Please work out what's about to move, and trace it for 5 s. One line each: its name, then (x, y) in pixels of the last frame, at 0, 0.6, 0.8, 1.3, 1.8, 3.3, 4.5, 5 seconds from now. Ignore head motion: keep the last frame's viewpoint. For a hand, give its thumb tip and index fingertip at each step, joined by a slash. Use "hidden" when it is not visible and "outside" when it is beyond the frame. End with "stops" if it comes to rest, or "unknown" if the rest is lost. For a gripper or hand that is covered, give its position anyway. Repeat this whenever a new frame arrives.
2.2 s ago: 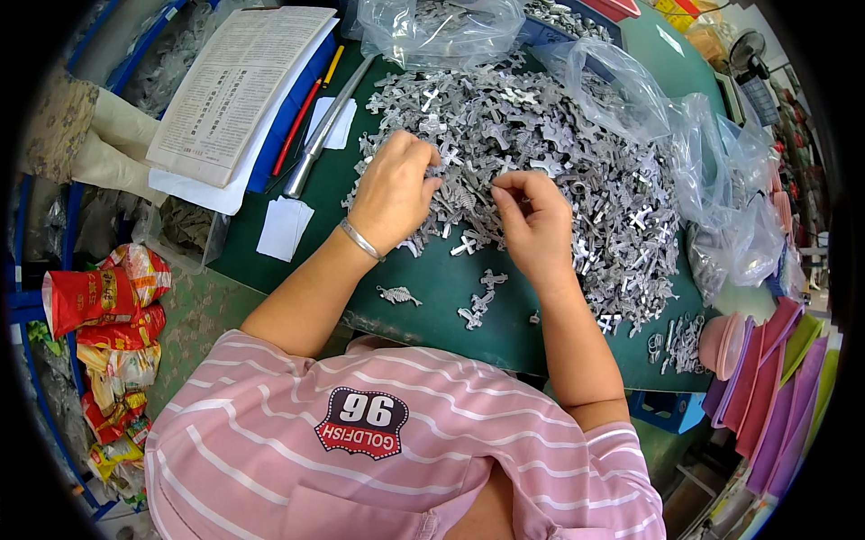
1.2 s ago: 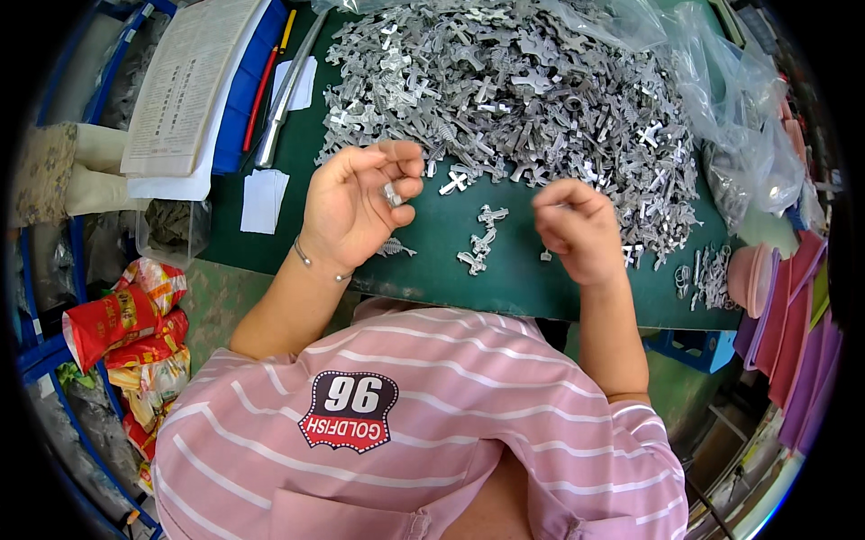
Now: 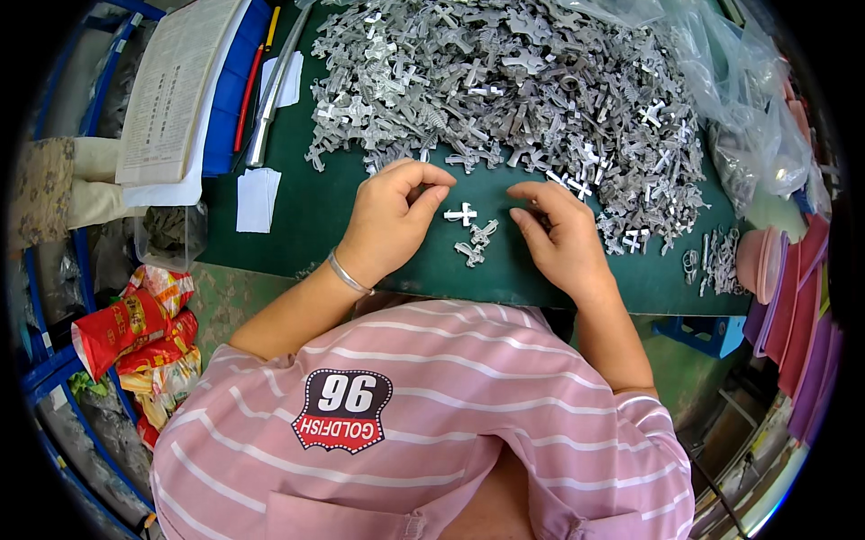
handful of silver metal crosses: hidden (447, 233) (418, 235) (402, 229) (387, 224) (388, 194) (447, 203) (535, 202)
left hand: (440, 192)/(445, 180) (457, 222)/(479, 211) (444, 197)/(454, 199) (469, 269)/(481, 243) (408, 188)/(413, 194) (413, 150)/(422, 160) (467, 160)/(474, 175) (511, 129)/(511, 133)
right hand: (517, 216)/(512, 200) (652, 237)/(607, 238) (593, 233)/(588, 227) (522, 233)/(523, 222) (473, 175)/(490, 171) (528, 170)/(524, 153) (542, 149)/(564, 136) (539, 145)/(510, 162)

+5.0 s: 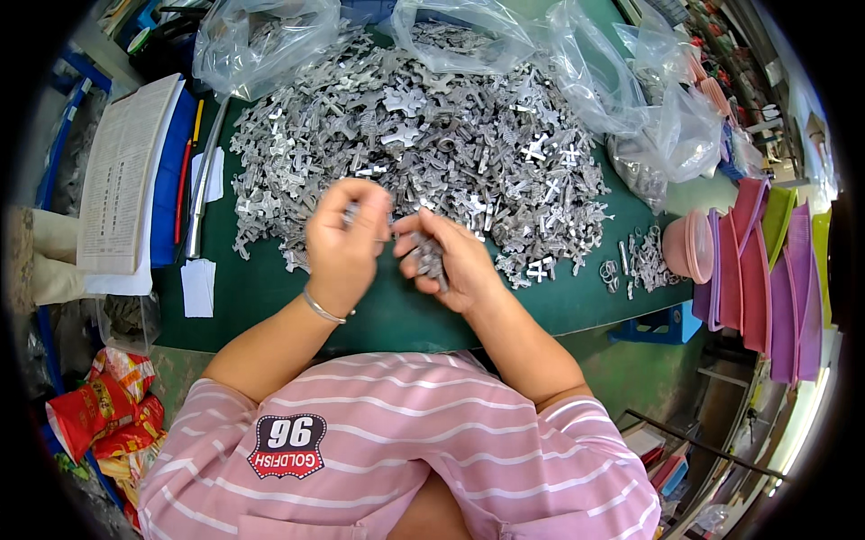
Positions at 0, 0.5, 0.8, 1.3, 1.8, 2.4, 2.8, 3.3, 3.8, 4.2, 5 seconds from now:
handful of silver metal crosses: (430, 259) (629, 93) hidden hidden hidden hidden hidden hidden hidden hidden hidden
handful of silver metal crosses: hidden hidden hidden hidden (369, 257) (383, 261) (393, 263) (406, 267) hidden hidden (380, 264)
handful of silver metal crosses: hidden hidden hidden hidden hidden (511, 235) (512, 245) (514, 260) (457, 254) (508, 266) (493, 261)
left hand: (389, 204)/(391, 207) (328, 214)/(332, 211) (293, 229)/(292, 222) (373, 257)/(371, 232) (351, 240)/(378, 239) (424, 251)/(428, 239) (425, 239)/(429, 230) (387, 257)/(400, 244) (403, 250)/(412, 240) (420, 249)/(431, 236) (397, 231)/(395, 246)
right hand: (426, 208)/(403, 228) (648, 81)/(630, 69) (529, 106)/(529, 94) (417, 249)/(415, 244) (461, 232)/(466, 225) (510, 234)/(513, 210) (469, 216)/(478, 215) (524, 244)/(517, 236) (462, 246)/(455, 248) (504, 234)/(488, 231) (452, 220)/(454, 221)

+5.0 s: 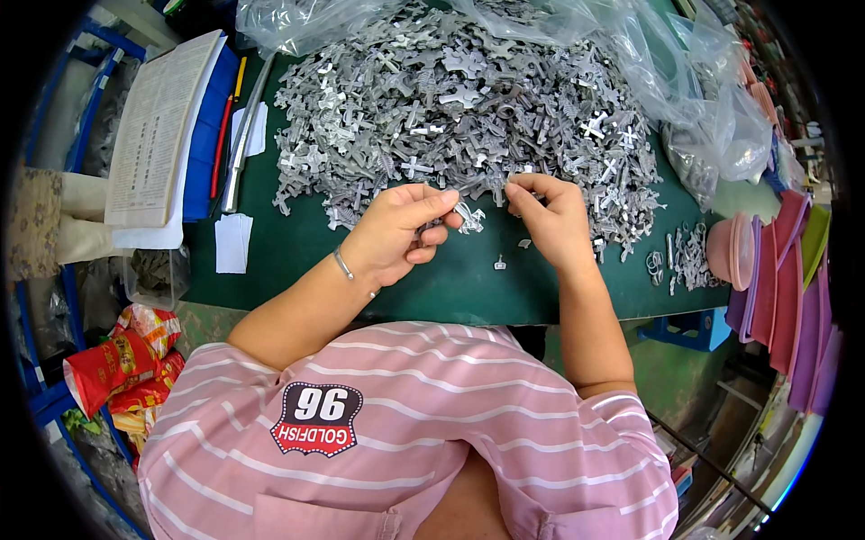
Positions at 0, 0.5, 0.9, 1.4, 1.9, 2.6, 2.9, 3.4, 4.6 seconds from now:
handful of silver metal crosses: (430, 227) (386, 214) hidden hidden hidden hidden (394, 220) hidden (396, 210)
handful of silver metal crosses: (548, 235) (538, 231) hidden hidden hidden (543, 223) (494, 162) (525, 212) (503, 198)
large ornate silver cross pendant: (469, 220) (469, 220) (449, 258) stops
small silver cross pendant: hidden hidden hidden (481, 208) (471, 234) (441, 219) hidden hidden hidden
left hand: (450, 193)/(447, 209) (406, 179)/(413, 181) (425, 189)/(426, 180) (439, 193)/(450, 174) (437, 213)/(432, 206) (434, 217)/(440, 207) (395, 178)/(407, 203) (441, 177)/(444, 160) (395, 174)/(409, 181)
right hand: (507, 188)/(507, 191) (517, 220)/(515, 220) (472, 231)/(469, 219) (488, 220)/(487, 210) (508, 225)/(509, 218) (538, 195)/(531, 188) (470, 164)/(482, 151) (516, 171)/(504, 172) (492, 198)/(490, 192)

